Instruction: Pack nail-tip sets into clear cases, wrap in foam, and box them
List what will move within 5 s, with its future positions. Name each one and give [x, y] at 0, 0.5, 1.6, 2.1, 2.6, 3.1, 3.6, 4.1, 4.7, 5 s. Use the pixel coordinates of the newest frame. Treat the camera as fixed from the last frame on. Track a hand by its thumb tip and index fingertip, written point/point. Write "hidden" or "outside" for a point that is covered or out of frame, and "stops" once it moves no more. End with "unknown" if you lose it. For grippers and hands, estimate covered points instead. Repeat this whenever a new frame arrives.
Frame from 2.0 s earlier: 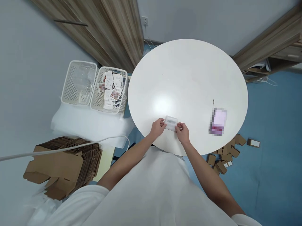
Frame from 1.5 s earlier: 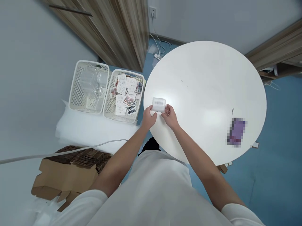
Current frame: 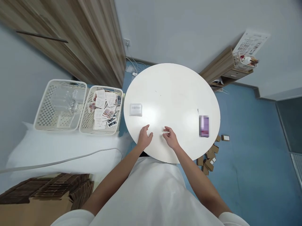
white foam sheet: hidden hidden [97, 144] [97, 144] [95, 148] [94, 149] [94, 147] [84, 154] [108, 149] [142, 138]
left hand: [152, 133]/[149, 125] [177, 144]/[174, 138] [115, 173]/[107, 173] [101, 171]/[97, 170] [82, 181]/[86, 178] [93, 170]/[91, 167] [101, 168]/[98, 163] [68, 178]/[71, 172] [114, 168]/[107, 167] [140, 153]/[132, 151]
right hand: [164, 134]/[165, 127] [200, 133]/[202, 129] [127, 164]/[120, 160] [108, 169]/[98, 164] [103, 163]/[94, 166] [82, 170]/[75, 163] [84, 154]/[83, 155] [96, 167]/[90, 170] [123, 142]/[120, 137] [165, 140]/[161, 138]

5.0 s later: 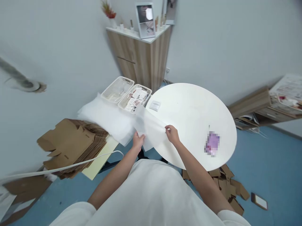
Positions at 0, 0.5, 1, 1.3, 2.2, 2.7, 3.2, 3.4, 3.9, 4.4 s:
small clear nail-tip case: [155, 105] [155, 105] [155, 105] [155, 105] [155, 105] [155, 105] [155, 107] [155, 108] [163, 115] [179, 135]
white foam sheet: [151, 128] [176, 137] [179, 135] stops
left hand: [145, 134]/[140, 131] [170, 136]/[169, 129] [170, 135]/[169, 127] [169, 144]/[172, 136] [168, 142]/[171, 135] [155, 114]/[152, 110] [151, 107]/[150, 105] [152, 109]/[152, 107] [160, 117]/[160, 114] [174, 135]/[175, 131]
right hand: [167, 131]/[165, 129] [188, 156]/[188, 149] [187, 155]/[188, 148] [185, 151]/[185, 145] [184, 149]/[183, 143] [166, 126]/[166, 124] [158, 108]/[160, 108] [157, 109]/[159, 108] [166, 117]/[168, 116] [182, 138]/[185, 136]

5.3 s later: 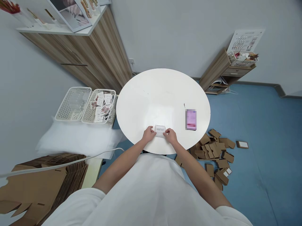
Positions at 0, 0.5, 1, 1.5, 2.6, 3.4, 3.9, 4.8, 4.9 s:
small clear nail-tip case: [160, 131] [160, 132] [160, 132] [160, 132] [157, 124] [146, 125] [141, 117] [130, 103] [130, 104]
white foam sheet: [160, 125] [160, 125] [159, 126] [159, 127] [144, 118] [123, 117] [79, 132] [73, 134] [72, 134]
left hand: [155, 133]/[153, 128] [154, 141]/[153, 135] [151, 142]/[151, 142] [153, 143]/[151, 143] [141, 131]/[142, 123] [115, 124]/[115, 121] [79, 139]/[64, 142] [75, 141]/[64, 144] [55, 141]/[41, 141]
right hand: [165, 134]/[166, 133] [166, 142]/[166, 140] [166, 143]/[166, 145] [165, 143]/[165, 144] [156, 127]/[159, 123] [142, 127]/[145, 124] [134, 119]/[139, 116] [115, 114]/[116, 104] [110, 120]/[108, 111]

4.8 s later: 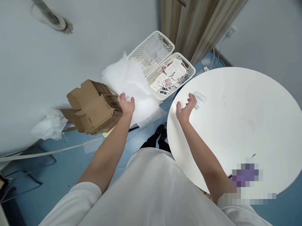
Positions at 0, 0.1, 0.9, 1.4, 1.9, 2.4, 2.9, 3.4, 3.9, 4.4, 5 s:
brown cardboard mailer box: [90, 105] [90, 105] [90, 105] [92, 108] [96, 107] [88, 105] [107, 91] [196, 122] [210, 145] [203, 144] [206, 146]
left hand: [133, 96]/[124, 91] [122, 87]/[115, 80] [139, 109]/[137, 101] [97, 114]/[96, 109] [97, 121]/[102, 122] [83, 117]/[91, 118] [108, 119]/[112, 115] [172, 129]/[165, 115] [188, 145]/[183, 135] [183, 138]/[183, 136] [184, 144]/[176, 131]
right hand: [181, 103]/[192, 94] [172, 106]/[179, 97] [142, 107]/[142, 103] [107, 104]/[109, 100] [108, 103]/[109, 102] [96, 109]/[103, 94] [122, 92]/[124, 83] [221, 145]/[227, 139] [223, 176]/[227, 174] [213, 173]/[214, 170] [214, 168]/[224, 165]

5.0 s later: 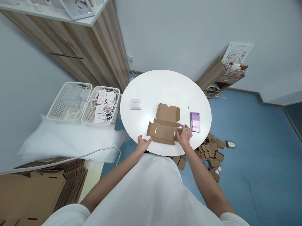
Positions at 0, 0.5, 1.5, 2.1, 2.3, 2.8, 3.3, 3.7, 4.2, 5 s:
left hand: [151, 138]/[142, 135] [156, 138]/[147, 132] [150, 136]/[148, 133] [150, 134]/[149, 133] [153, 134]/[151, 132] [153, 132]/[152, 132] [151, 135]/[151, 133] [158, 143]/[157, 125] [159, 143]/[159, 124] [160, 144]/[159, 124]
right hand: [179, 132]/[181, 126] [174, 128]/[174, 121] [167, 141]/[172, 125] [166, 142]/[170, 126] stops

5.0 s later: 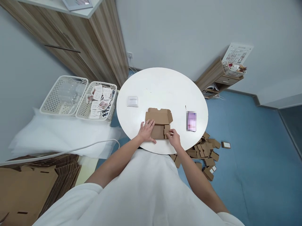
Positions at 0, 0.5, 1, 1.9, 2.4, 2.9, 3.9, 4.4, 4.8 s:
small clear nail-tip case: [133, 101] [133, 101] [133, 101] [133, 101] [133, 101] [133, 102] [165, 124] stops
brown cardboard mailer box: [159, 124] [161, 123] [163, 123] [164, 118] stops
left hand: [156, 142]/[156, 122] [150, 136]/[146, 126] [153, 137]/[152, 130] [156, 130]/[152, 126] [128, 109]/[126, 107] [130, 106]/[129, 102] [162, 128]/[164, 125] [162, 131]/[161, 128] [153, 119]/[151, 118]
right hand: [168, 134]/[169, 131] [170, 134]/[170, 133] [171, 133]/[173, 132] [174, 131]/[175, 128] [144, 113]/[145, 109] [138, 104]/[139, 104] [170, 127]/[170, 125] [169, 129]/[167, 128] [178, 124]/[176, 123]

